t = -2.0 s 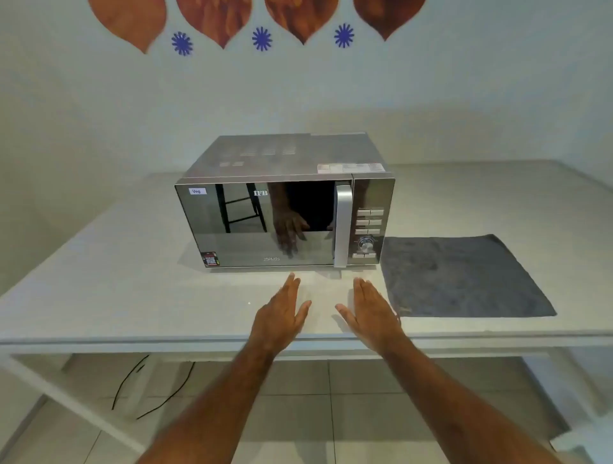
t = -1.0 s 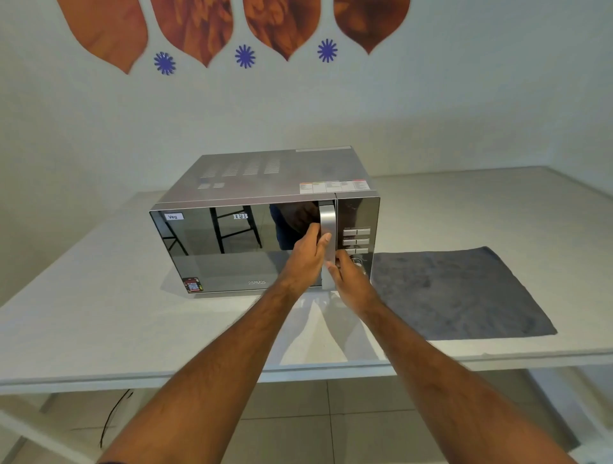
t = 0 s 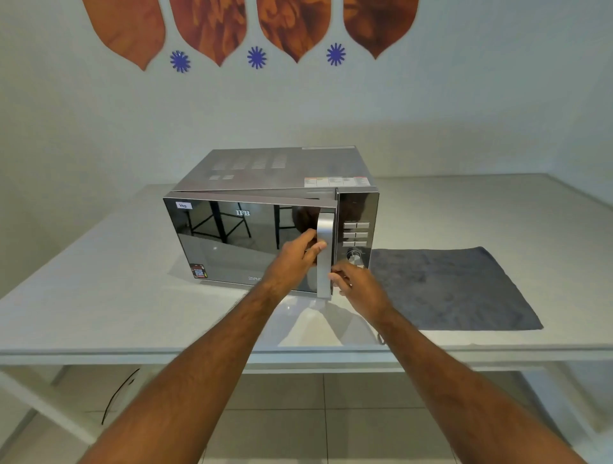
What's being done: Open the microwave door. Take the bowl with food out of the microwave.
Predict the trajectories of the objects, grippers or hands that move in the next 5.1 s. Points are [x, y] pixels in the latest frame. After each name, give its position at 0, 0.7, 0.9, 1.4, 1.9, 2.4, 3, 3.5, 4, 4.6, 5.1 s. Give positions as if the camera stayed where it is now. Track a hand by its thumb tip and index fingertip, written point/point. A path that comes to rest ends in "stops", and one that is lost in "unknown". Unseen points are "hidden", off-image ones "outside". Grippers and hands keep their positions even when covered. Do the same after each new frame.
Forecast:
microwave door: [255, 245] [238, 264] [230, 271] [179, 298] [146, 301] [139, 298] stops
glass bowl with orange food: hidden [268, 222] [268, 222] [268, 222] [268, 222] [268, 222] [268, 222] [268, 222] [267, 225] [267, 225] [265, 236]
left hand: [325, 244]/[325, 238] [275, 295]/[284, 289] [247, 309]/[261, 308] [95, 338]/[141, 350] [14, 345]/[70, 334] [11, 236]/[48, 241] [264, 253]/[266, 262] [253, 230]/[255, 233] [251, 210]/[249, 213] [254, 210]/[249, 212] [246, 235]/[250, 240]
right hand: [330, 275]/[330, 271] [334, 318]/[337, 299] [322, 323]/[329, 301] [316, 325]/[326, 300] [315, 325]/[325, 301] [314, 323]/[323, 299] [297, 290]/[301, 282] [272, 235]/[277, 241] [278, 222]/[279, 221] [279, 218]/[280, 220] [282, 233]/[279, 237]

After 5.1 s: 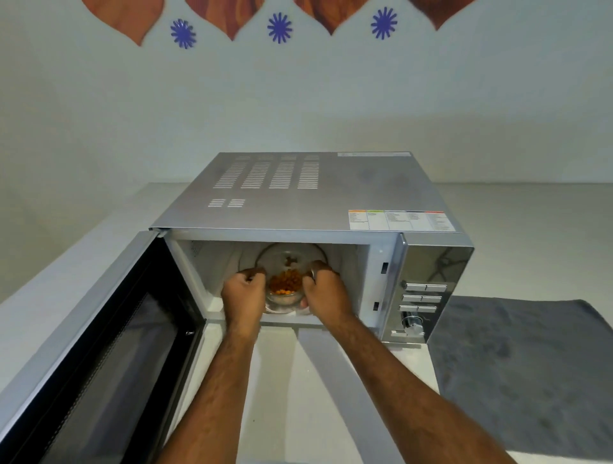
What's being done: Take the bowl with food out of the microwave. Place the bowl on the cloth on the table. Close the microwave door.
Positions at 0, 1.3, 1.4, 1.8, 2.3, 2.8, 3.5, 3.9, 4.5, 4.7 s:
microwave door: [103, 368] [103, 368] [103, 368] [103, 368] [103, 368] [103, 368] [103, 368] [103, 368] [134, 374] [185, 357]
glass bowl with orange food: [285, 280] [444, 393] [458, 390] [504, 376] [514, 378] stops
left hand: [260, 278]/[264, 285] [410, 377]/[405, 362] [425, 375]/[419, 359] [468, 360]/[471, 381] [478, 355]/[479, 371] [465, 377]/[449, 353] [306, 410]/[291, 364] outside outside outside
right hand: [308, 276]/[304, 281] [483, 396]/[471, 392] [499, 396]/[486, 391] [546, 377]/[531, 375] [555, 376]/[544, 381] [582, 379]/[589, 374] [377, 435]/[386, 397] [372, 436]/[384, 387] stops

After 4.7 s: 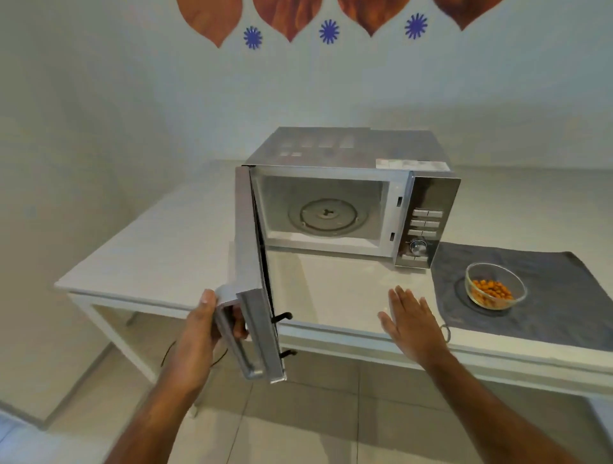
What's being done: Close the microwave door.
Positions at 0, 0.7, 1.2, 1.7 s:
microwave door: [254, 263] [305, 240] [311, 227] [313, 225]
left hand: [207, 291]/[248, 315] [378, 239]/[387, 252] [406, 206]/[406, 214] [406, 199]/[405, 212]
right hand: [382, 314]/[393, 291] [395, 312]/[407, 288] stops

